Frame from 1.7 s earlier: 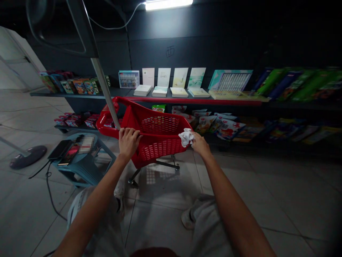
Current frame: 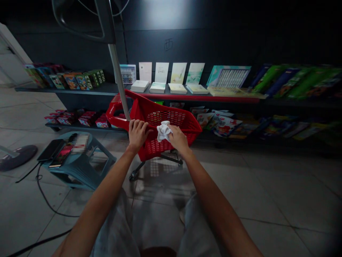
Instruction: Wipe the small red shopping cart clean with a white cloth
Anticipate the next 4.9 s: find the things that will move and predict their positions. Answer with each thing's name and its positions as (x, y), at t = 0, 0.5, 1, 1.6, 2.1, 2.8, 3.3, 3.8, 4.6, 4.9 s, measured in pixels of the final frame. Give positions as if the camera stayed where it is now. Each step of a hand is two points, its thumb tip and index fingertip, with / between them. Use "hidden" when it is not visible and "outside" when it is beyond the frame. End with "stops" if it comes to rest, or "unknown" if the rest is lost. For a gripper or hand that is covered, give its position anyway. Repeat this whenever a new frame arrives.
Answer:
white cloth: (164, 131) (194, 136) (158, 133) (177, 136) (187, 136) (179, 136) (175, 136) (175, 136) (174, 135) (184, 134)
left hand: (150, 131)/(149, 125) (147, 131)/(147, 126) (148, 133)/(147, 128) (147, 132)/(145, 127) (147, 132)/(146, 126) (151, 138)/(144, 131) (151, 138)/(143, 131) (151, 138)/(143, 130) (151, 138)/(144, 130) (156, 135)/(147, 129)
right hand: (170, 133)/(166, 126) (199, 138)/(197, 130) (153, 137)/(157, 127) (180, 136)/(177, 129) (192, 138)/(189, 131) (181, 137)/(180, 130) (176, 138)/(174, 131) (176, 138)/(175, 130) (177, 137)/(175, 130) (187, 134)/(187, 129)

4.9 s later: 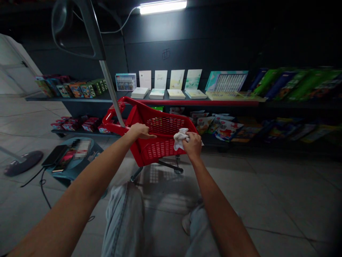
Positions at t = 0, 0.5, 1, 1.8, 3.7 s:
small red shopping cart: (154, 136) (155, 135) (158, 135) (158, 137) (161, 137)
white cloth: (182, 138) (164, 144) (148, 150) (165, 153) hidden
left hand: (154, 140)/(146, 135) (156, 136)/(147, 136) (160, 136)/(150, 135) (161, 140)/(150, 136) (163, 139)/(150, 138)

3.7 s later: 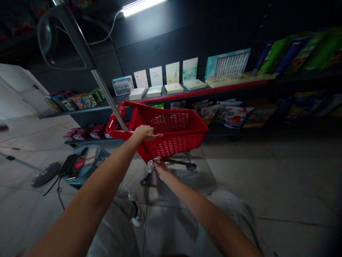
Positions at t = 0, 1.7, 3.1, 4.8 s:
small red shopping cart: (161, 134) (156, 136) (154, 139) (160, 137)
white cloth: hidden (179, 151) (198, 140) (194, 147)
left hand: (162, 137)/(151, 137) (158, 137)/(147, 138) (150, 144)/(139, 143) (148, 135)/(141, 135)

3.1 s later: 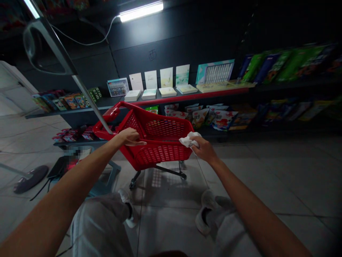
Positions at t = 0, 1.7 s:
white cloth: (190, 140) (186, 146)
left hand: (145, 144)/(135, 143) (142, 136)/(136, 136)
right hand: (192, 145)/(189, 140) (186, 150)/(183, 147)

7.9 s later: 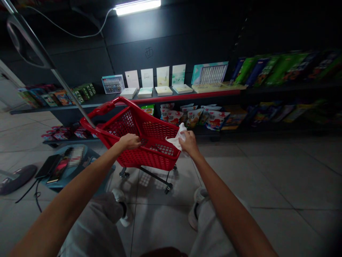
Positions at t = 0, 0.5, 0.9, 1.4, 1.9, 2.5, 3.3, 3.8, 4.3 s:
small red shopping cart: (141, 142) (143, 145) (143, 146) (142, 145) (140, 143) (141, 142) (147, 142) (149, 147) (151, 152)
white cloth: (178, 138) (179, 140) (179, 143) (176, 143) (175, 147) (176, 145) (175, 147) (170, 146) (170, 137)
left hand: (140, 143)/(137, 146) (138, 147)/(134, 150) (135, 148)/(131, 152) (134, 145)/(134, 147) (124, 136)/(118, 129) (124, 140)/(105, 128) (127, 138)/(112, 125) (126, 138)/(113, 124) (126, 139)/(120, 122)
right hand: (180, 138)/(180, 133) (183, 138)/(181, 134) (182, 139)/(179, 136) (181, 139)/(179, 136) (178, 141)/(176, 138) (179, 140)/(177, 133) (176, 139)/(173, 132) (170, 135)/(168, 129) (172, 128)/(172, 121)

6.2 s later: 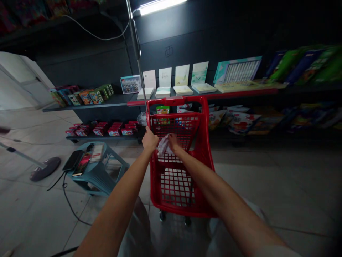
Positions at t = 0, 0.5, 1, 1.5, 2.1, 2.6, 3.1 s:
small red shopping cart: (178, 161) (183, 163) (185, 162) (187, 162) (186, 162) (188, 164) (189, 162)
white cloth: hidden (173, 130) (188, 115) (186, 130) (182, 135) hidden hidden
left hand: (154, 136)/(147, 126) (158, 136)/(152, 126) (158, 137)/(153, 126) (161, 138)/(154, 126) (160, 138)/(154, 126) (161, 138)/(155, 127) (162, 137)/(157, 126)

